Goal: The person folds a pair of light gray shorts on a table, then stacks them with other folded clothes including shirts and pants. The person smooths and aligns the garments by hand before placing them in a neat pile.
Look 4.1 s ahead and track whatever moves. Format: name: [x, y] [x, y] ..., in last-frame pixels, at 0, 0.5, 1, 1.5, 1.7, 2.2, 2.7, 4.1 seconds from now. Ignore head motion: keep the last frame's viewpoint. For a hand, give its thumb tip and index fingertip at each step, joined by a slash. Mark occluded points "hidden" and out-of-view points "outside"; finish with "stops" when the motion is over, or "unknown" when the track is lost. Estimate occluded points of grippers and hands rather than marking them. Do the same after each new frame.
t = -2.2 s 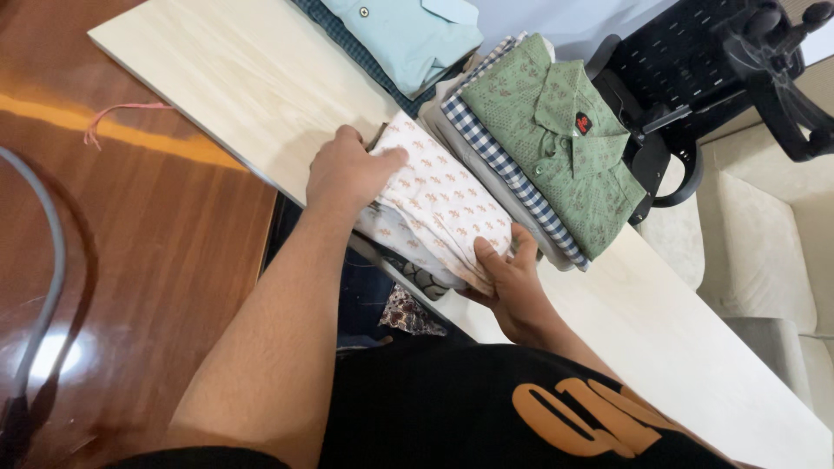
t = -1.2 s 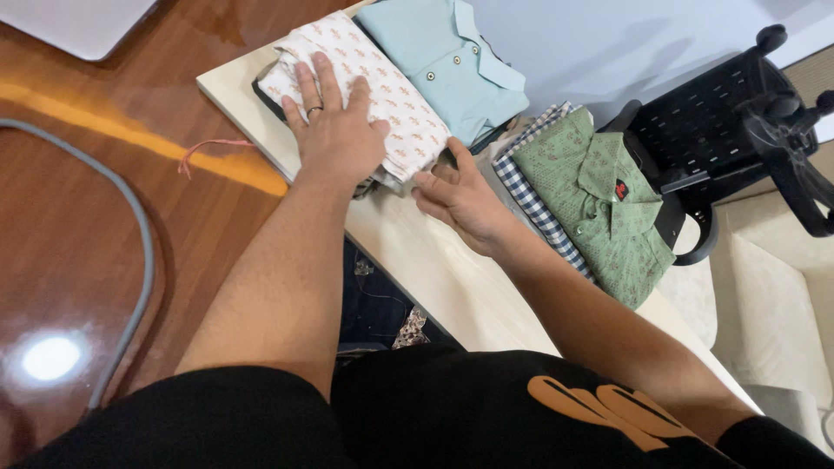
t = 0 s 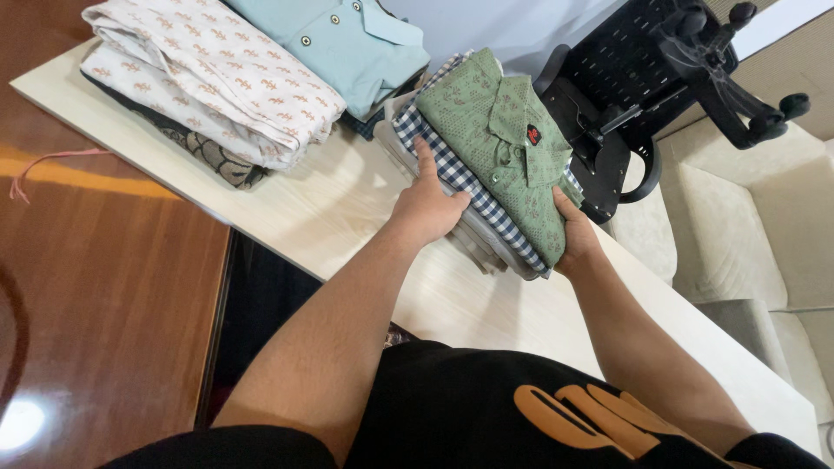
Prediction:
green patterned shirt: [498, 154] [496, 170] [490, 186] [464, 178] [447, 169] [424, 171] [430, 202] [430, 202]
navy and white gingham shirt: [469, 189] [468, 215] [447, 239] [437, 270] [456, 267] [435, 267] [441, 283] [441, 283]
light gray shorts: [480, 234] [461, 244] [435, 261] [429, 283] [418, 284] [400, 289] [412, 310] [412, 310]
beige folded pants: [480, 257] [459, 273] [424, 283] hidden hidden hidden hidden hidden
left hand: [467, 197]/[414, 137] [470, 185]/[405, 135] [473, 184]/[395, 156] [446, 142]/[412, 131] [423, 114]/[381, 110] [381, 104]/[368, 97] [343, 120]/[286, 71] [413, 161]/[388, 101]
right hand: [560, 188]/[533, 193] [547, 212]/[521, 217] [592, 208]/[601, 217] [515, 211]/[490, 222] [483, 209]/[454, 220] [466, 205]/[438, 220] [424, 128]/[446, 72] [411, 138]/[436, 83]

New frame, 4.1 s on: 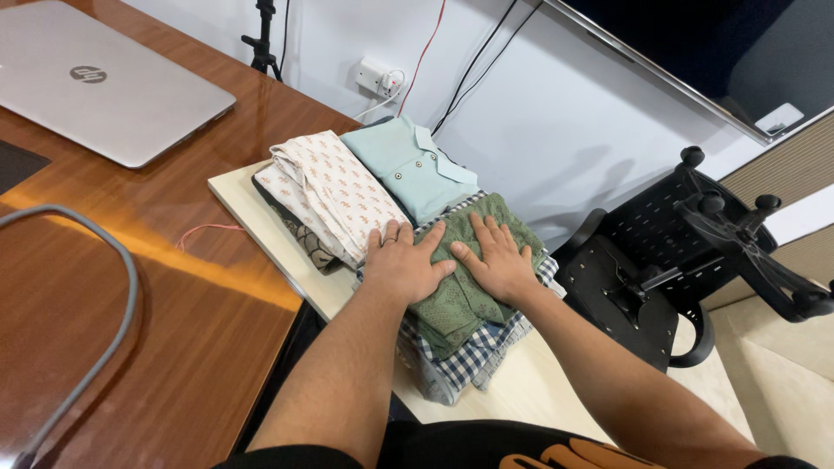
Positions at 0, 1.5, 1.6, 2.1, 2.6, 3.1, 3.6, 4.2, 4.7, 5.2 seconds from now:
left hand: [454, 262]/[439, 221] [461, 266]/[449, 229] [460, 265]/[449, 230] [463, 267]/[449, 229] [472, 274]/[453, 230] [473, 274]/[453, 231] [468, 279]/[451, 233] [479, 333]/[450, 238] stops
right hand: [453, 248]/[475, 214] [448, 238]/[454, 208] [446, 237]/[453, 207] [447, 238]/[454, 207] [463, 243]/[475, 213] [464, 241]/[473, 214] [462, 255]/[479, 222] [472, 307]/[477, 227] [468, 315]/[472, 226] [492, 311]/[487, 225]

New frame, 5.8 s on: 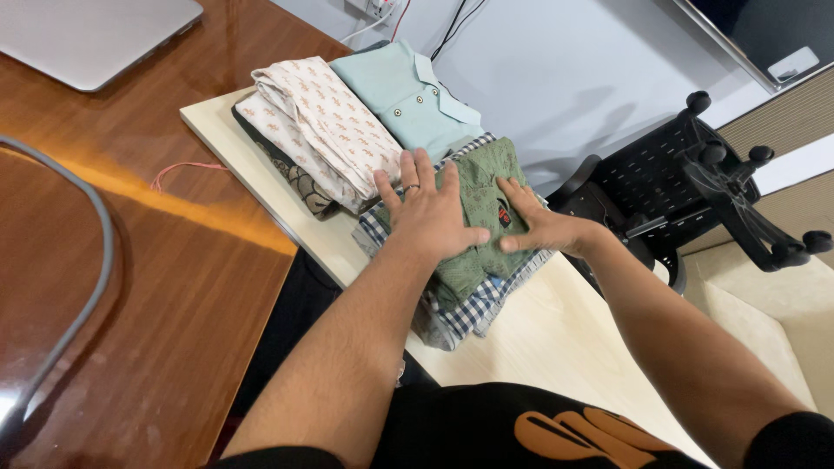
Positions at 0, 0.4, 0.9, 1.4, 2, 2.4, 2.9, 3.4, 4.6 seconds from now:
navy and white gingham shirt: [469, 307] [469, 307] [469, 307] [469, 307] [469, 307] [469, 307] [469, 307] [478, 297] [464, 204]
light gray shorts: [435, 331] [435, 331] [435, 331] [435, 331] [435, 331] [435, 331] [435, 331] [446, 317] [403, 257]
left hand: [485, 242]/[444, 161] [483, 278]/[459, 186] [483, 288]/[455, 190] [481, 290]/[454, 193] [484, 287]/[456, 190] [483, 284]/[458, 189] [488, 287]/[454, 190] [441, 228]/[354, 212] [426, 168]/[394, 152]
right hand: [500, 251]/[501, 178] [468, 191]/[482, 155] [478, 187]/[492, 156] [471, 199]/[491, 161] [476, 262]/[496, 174] [484, 292]/[497, 183] [482, 292]/[507, 202] [520, 259]/[521, 259] [494, 227]/[527, 201]

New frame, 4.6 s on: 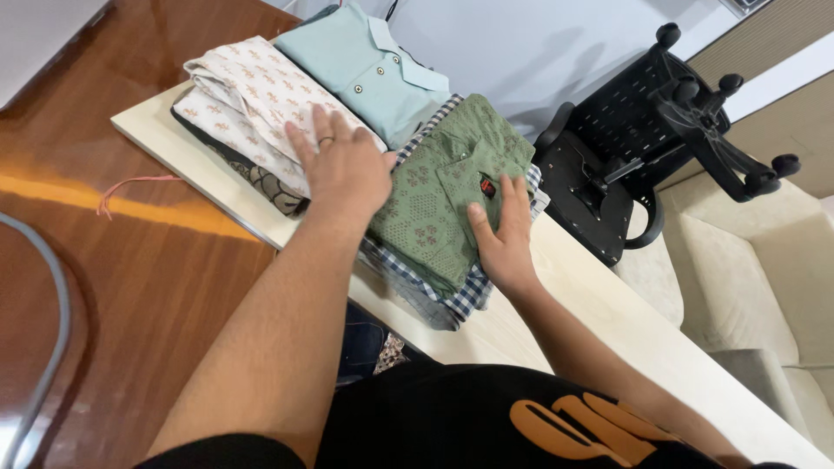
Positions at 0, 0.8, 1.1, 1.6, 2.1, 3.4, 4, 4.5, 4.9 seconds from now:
green patterned shirt: [450, 193] [567, 205] [600, 237] [568, 266] [571, 251] [576, 240] stops
navy and white gingham shirt: [459, 293] [459, 293] [459, 293] [459, 293] [459, 293] [472, 185] [542, 249] [536, 318] [522, 317]
left hand: [393, 154]/[357, 139] [572, 189]/[579, 178] [605, 247]/[593, 232] [554, 255]/[528, 263] [526, 228]/[520, 249] [482, 128]/[471, 125] [611, 302]/[588, 288] [496, 301]/[483, 298] [536, 313]/[507, 267]
right hand: [473, 210]/[505, 178] [601, 254]/[553, 238] [636, 267]/[611, 258] [567, 328]/[586, 291] [597, 308]/[591, 278] [518, 286]/[455, 321] [624, 304]/[607, 299] [621, 354]/[609, 333] [590, 330]/[619, 303]

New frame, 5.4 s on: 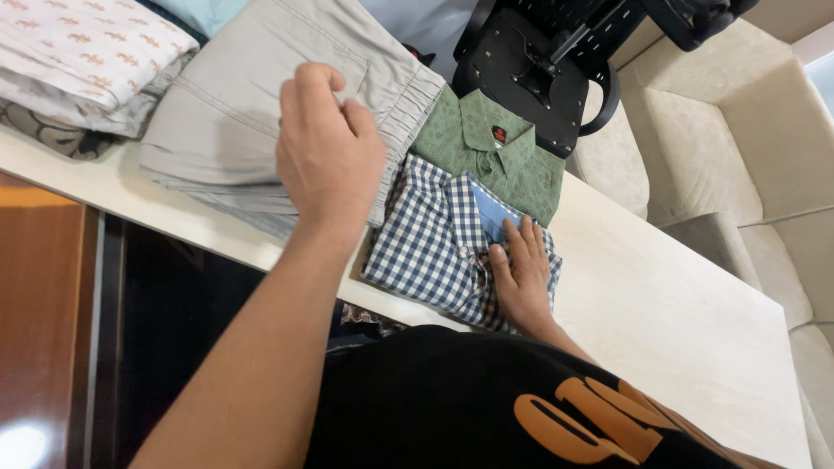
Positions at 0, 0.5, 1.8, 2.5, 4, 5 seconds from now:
light gray shorts: [280, 111] [280, 111] [218, 115] [19, 87] stops
light blue polo shirt: [206, 13] [206, 13] [206, 13] [206, 13] outside outside
left hand: [350, 116]/[332, 93] [215, 98]/[176, 80] [199, 155]/[190, 141] [214, 128]/[187, 119] outside outside
right hand: [494, 249]/[507, 221] [355, 208]/[365, 149] [322, 157]/[330, 137] [228, 225]/[241, 111] outside [347, 17]/outside

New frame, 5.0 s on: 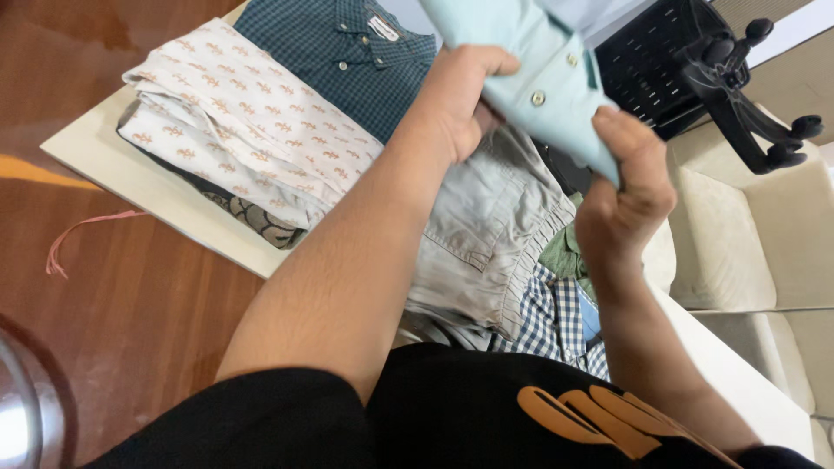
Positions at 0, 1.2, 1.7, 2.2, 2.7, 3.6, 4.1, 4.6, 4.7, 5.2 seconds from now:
light blue polo shirt: [534, 72] [484, 168] [484, 168] [484, 168] [484, 168] [484, 168] [484, 168] [469, 152] stops
dark teal checked shirt: [345, 59] [354, 44] [524, 97] [750, 166] [670, 243] [577, 304] [563, 303] [551, 321] stops
left hand: [509, 64]/[510, 44] [378, 57]/[369, 66] unknown
right hand: [611, 156]/[600, 124] [513, 280]/[499, 260] [550, 271]/[533, 255] [782, 268]/[676, 232] [719, 270]/[707, 260] [659, 335]/[645, 325] [664, 323]/[692, 307] [568, 242]/[551, 229] [542, 221]/[523, 215] [517, 183]/[504, 174]

